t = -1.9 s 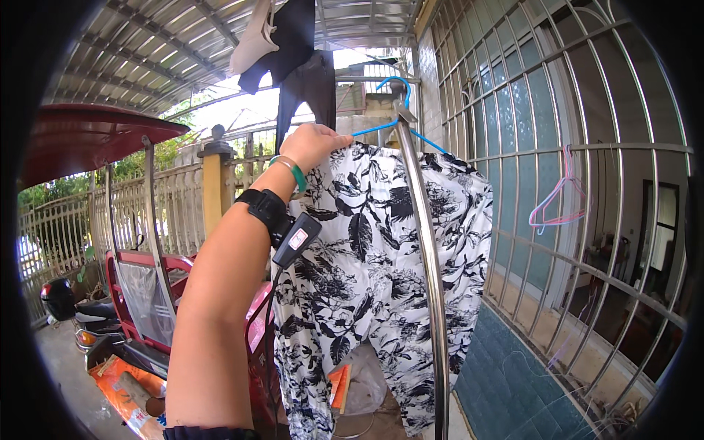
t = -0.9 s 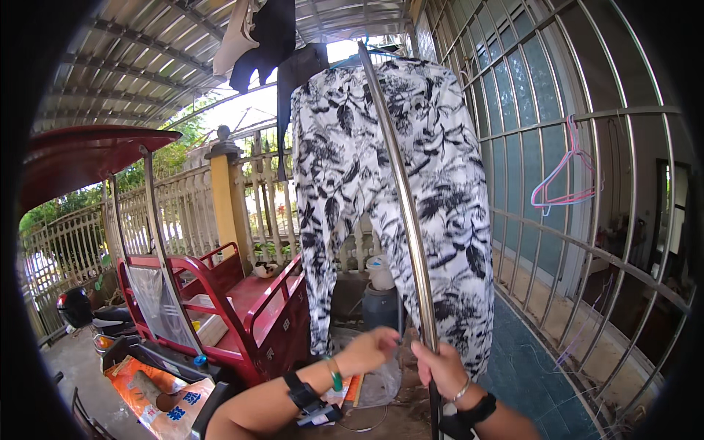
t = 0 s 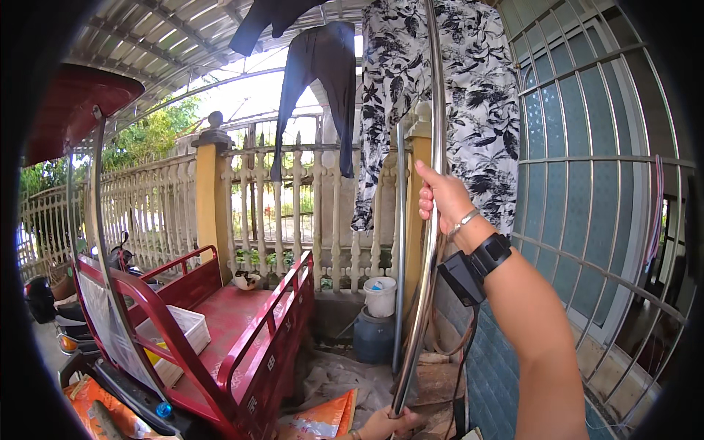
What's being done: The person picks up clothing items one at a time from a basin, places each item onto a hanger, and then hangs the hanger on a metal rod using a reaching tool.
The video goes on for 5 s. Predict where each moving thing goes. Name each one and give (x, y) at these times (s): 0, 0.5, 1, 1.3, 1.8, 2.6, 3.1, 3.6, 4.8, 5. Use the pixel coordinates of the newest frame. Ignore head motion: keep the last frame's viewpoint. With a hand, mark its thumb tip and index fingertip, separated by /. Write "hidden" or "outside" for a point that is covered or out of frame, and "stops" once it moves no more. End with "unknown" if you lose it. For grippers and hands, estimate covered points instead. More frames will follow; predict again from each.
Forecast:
black and white floral pants: (435, 77) (425, 86) (417, 88) (403, 81) (384, 75) (343, 82) (346, 87) (345, 87) hidden hidden
metal reaching pole: (438, 176) (382, 167) (373, 172) (368, 170) (360, 169) (348, 168) (350, 168) (349, 169) (537, 235) (648, 253)
left hand: (418, 413)/(413, 423) (404, 317)/(397, 318) (397, 249)/(393, 251) (394, 228)/(390, 230) (384, 187)/(376, 191) (368, 174)/(360, 177) (370, 175)/(364, 181) (370, 184)/(364, 192) (559, 277)/(563, 261) (664, 329)/(671, 298)
right hand: (421, 165)/(429, 187) (405, 212)/(400, 203) (368, 348)/(363, 346) (371, 324)/(370, 329) (372, 278)/(372, 286) (363, 263)/(363, 274) (369, 266)/(366, 276) (364, 297)/(371, 301) (492, 405)/(493, 419) outside

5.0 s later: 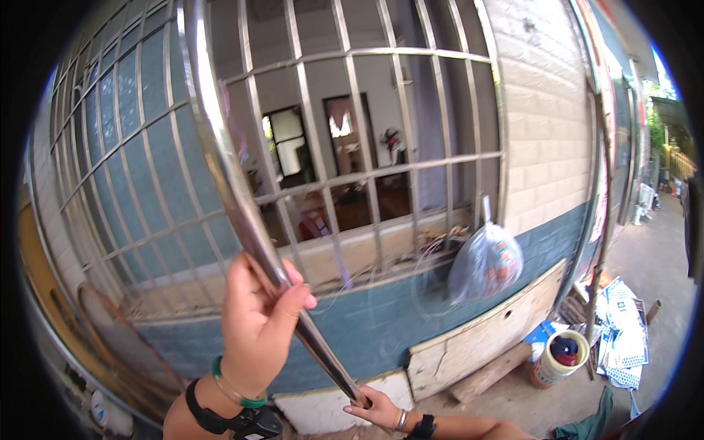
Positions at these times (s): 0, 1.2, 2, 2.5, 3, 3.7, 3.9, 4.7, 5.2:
metal reaching pole: (234, 192) (543, 113) (532, 114) (521, 143) (507, 179) (501, 203) stops
left hand: (305, 290)/(281, 247) (464, 244)/(456, 236) (477, 247)/(468, 240) (475, 259)/(465, 252) (474, 270)/(467, 263) (521, 265)/(518, 263) (549, 265)/(548, 265) (565, 289)/(564, 290) (563, 297)/(562, 298)
right hand: (350, 409)/(366, 410) (557, 163)/(562, 181) (553, 155)/(554, 170) (535, 173)/(534, 176) (525, 171)/(518, 175) (595, 264)/(592, 266) (599, 300)/(597, 301) (577, 334)/(581, 330) (574, 327)/(576, 333)

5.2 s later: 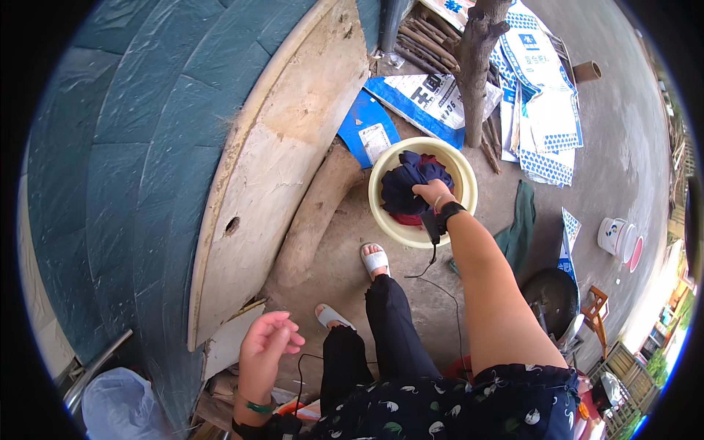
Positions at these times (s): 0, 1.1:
navy blue garment: (409, 185) outside
left hand: (283, 330)/(285, 317) outside
right hand: (415, 190)/(424, 193) outside

